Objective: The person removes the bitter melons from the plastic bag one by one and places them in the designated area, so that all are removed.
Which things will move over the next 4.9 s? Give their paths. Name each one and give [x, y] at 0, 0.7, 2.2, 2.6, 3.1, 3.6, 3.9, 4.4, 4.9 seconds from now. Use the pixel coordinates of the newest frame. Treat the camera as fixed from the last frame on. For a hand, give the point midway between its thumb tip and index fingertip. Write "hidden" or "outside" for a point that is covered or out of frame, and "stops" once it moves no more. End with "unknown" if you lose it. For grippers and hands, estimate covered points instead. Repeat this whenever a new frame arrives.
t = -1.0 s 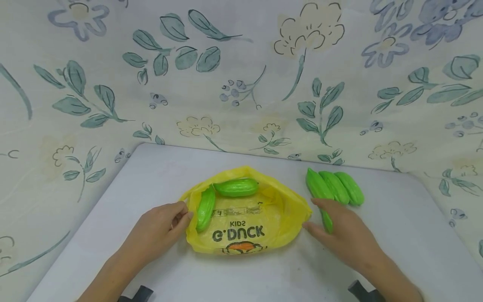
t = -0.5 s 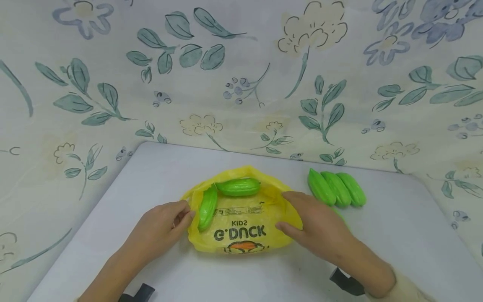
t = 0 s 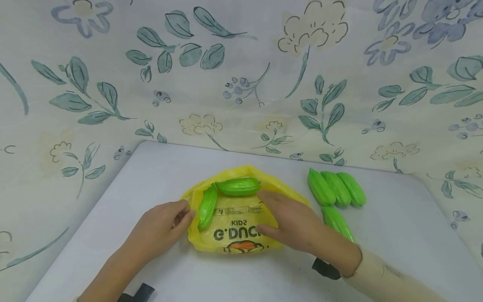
right hand: [245, 209] [235, 198] [234, 183] [236, 181] [237, 179] [238, 181] [239, 183] [238, 189] [239, 196]

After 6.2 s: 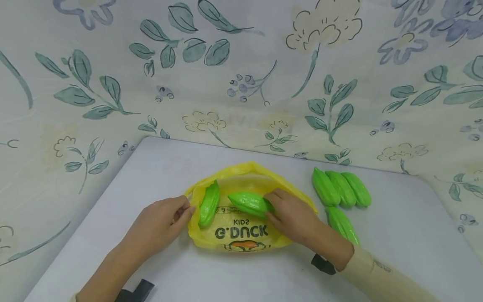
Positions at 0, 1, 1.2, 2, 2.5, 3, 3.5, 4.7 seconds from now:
green bitter melon: [251, 205] [256, 207] [257, 208] [265, 214] [279, 212] [289, 215] [296, 218] [326, 218]
right hand: [252, 205] [259, 211] [259, 212] [266, 218] [279, 218] [290, 221] [298, 224] [324, 226]

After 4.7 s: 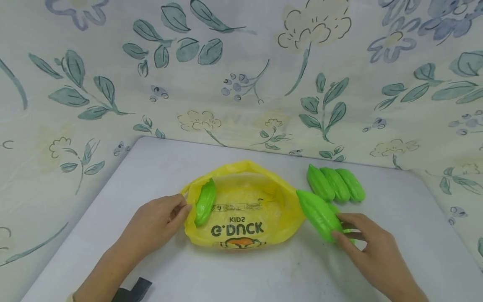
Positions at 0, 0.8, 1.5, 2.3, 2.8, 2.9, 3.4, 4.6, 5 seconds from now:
green bitter melon: [320, 216] [341, 217] [357, 213] [361, 218] [360, 221] [361, 221] [359, 222] stops
right hand: [318, 223] [341, 220] [353, 221] [358, 224] [357, 226] [358, 226] [356, 227] [356, 224] [356, 223]

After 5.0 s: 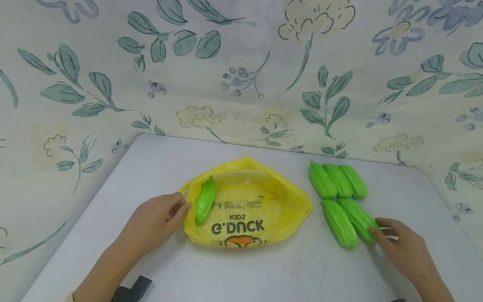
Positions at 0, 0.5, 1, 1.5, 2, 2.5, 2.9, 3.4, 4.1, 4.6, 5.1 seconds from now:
right hand: [358, 221] [347, 213] [312, 205] [284, 204] [249, 205] [223, 208] [209, 211] [206, 211] [202, 212] [197, 210] [198, 210]

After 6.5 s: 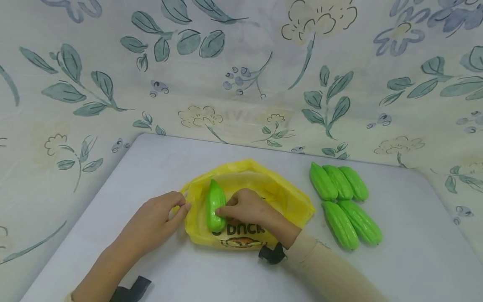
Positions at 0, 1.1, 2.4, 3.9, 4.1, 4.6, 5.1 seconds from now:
green bitter melon: [216, 207] [225, 214] [240, 212] [271, 219] [273, 219] [278, 219] [285, 218]
right hand: [209, 214] [219, 219] [235, 216] [267, 221] [269, 222] [274, 221] [281, 220]

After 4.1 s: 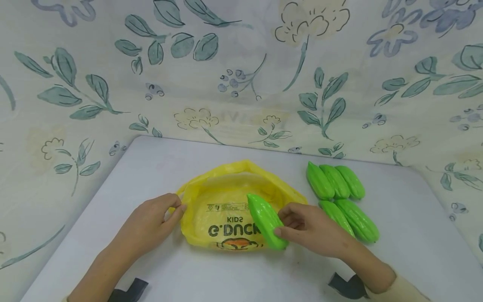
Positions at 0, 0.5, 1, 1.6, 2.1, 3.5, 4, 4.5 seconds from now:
green bitter melon: [267, 221] [272, 222] [280, 220] [293, 219] [305, 219] [319, 221] [327, 221] [335, 222]
right hand: [263, 224] [268, 224] [275, 223] [288, 220] [299, 221] [313, 224] [320, 225] [328, 224]

